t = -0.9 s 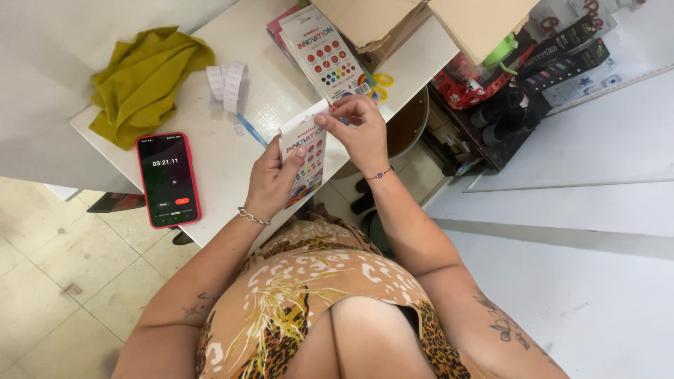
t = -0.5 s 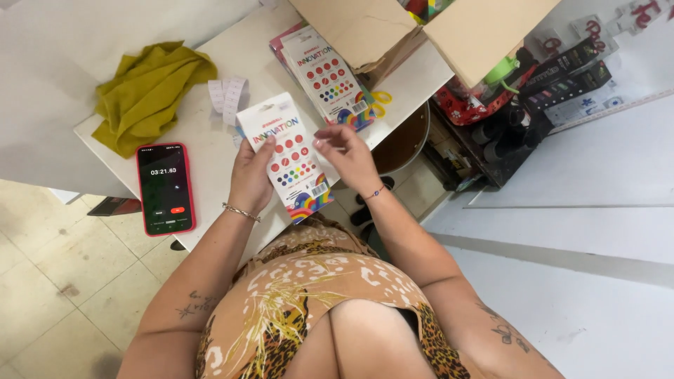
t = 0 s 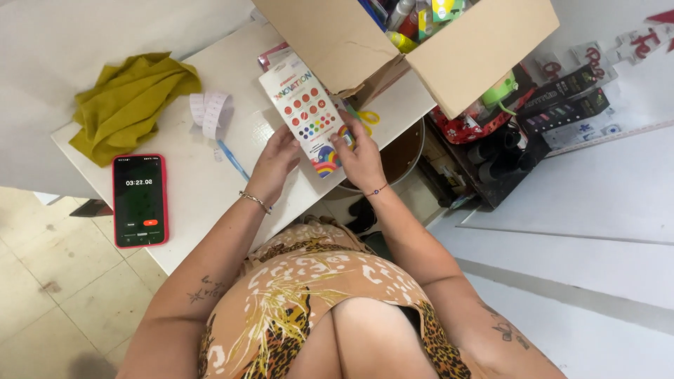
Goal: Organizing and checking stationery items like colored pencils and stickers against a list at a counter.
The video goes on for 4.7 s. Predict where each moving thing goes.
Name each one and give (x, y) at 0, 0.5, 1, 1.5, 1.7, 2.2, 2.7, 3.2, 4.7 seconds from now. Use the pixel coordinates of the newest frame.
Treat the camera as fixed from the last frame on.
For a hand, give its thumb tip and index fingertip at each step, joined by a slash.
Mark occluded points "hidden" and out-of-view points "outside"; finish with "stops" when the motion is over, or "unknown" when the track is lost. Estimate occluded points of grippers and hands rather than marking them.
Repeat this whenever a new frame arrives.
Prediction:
white Innovation colored pencil box: (305, 114) (310, 102) (297, 113) (267, 128) (271, 130) hidden hidden hidden hidden
stack of white Innovation colored pencil boxes: (301, 104) (295, 109) (289, 114) (256, 133) (261, 134) (275, 135) (257, 145) (258, 139) (261, 110)
thin rubber band: hidden hidden hidden hidden hidden hidden hidden (306, 119) (301, 163)
left hand: (303, 137)/(289, 124) (313, 133)/(296, 126) (300, 145)/(272, 132) (290, 168)/(252, 149) (291, 168)/(254, 149) (267, 161)/(252, 143) (258, 143)/(254, 146) (252, 140)/(252, 141) (253, 120)/(242, 104)
right hand: (330, 142)/(338, 115) (330, 124)/(344, 101) (309, 144)/(321, 118) (270, 147)/(271, 148) (287, 144)/(283, 137) (279, 161)/(297, 123) (309, 124)/(314, 118) (310, 121)/(310, 119) (275, 164)/(279, 138)

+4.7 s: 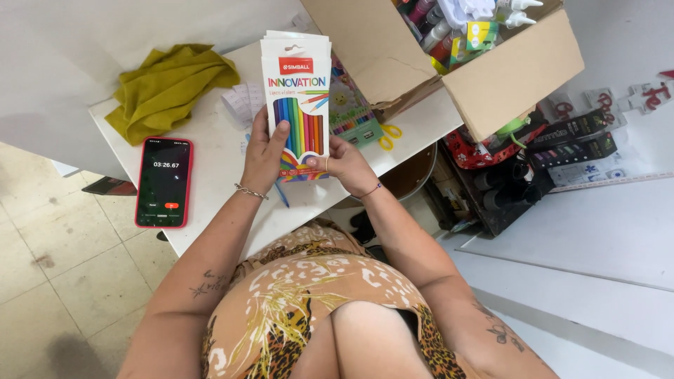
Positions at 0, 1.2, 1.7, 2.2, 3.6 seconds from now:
stack of white Innovation colored pencil boxes: (298, 108) (291, 98) (292, 110) (296, 129) (220, 187)
thin rubber band: (325, 164) (304, 157) (296, 168) (302, 172) (236, 201)
left hand: (292, 117)/(279, 100) (306, 173)/(298, 172) (282, 189)/(281, 182) (274, 176)/(273, 182) (204, 194)/(198, 177)
right hand: (301, 162)/(306, 138) (273, 124)/(280, 128) (295, 149)/(298, 147) (309, 169)/(306, 159) (267, 189)/(258, 177)

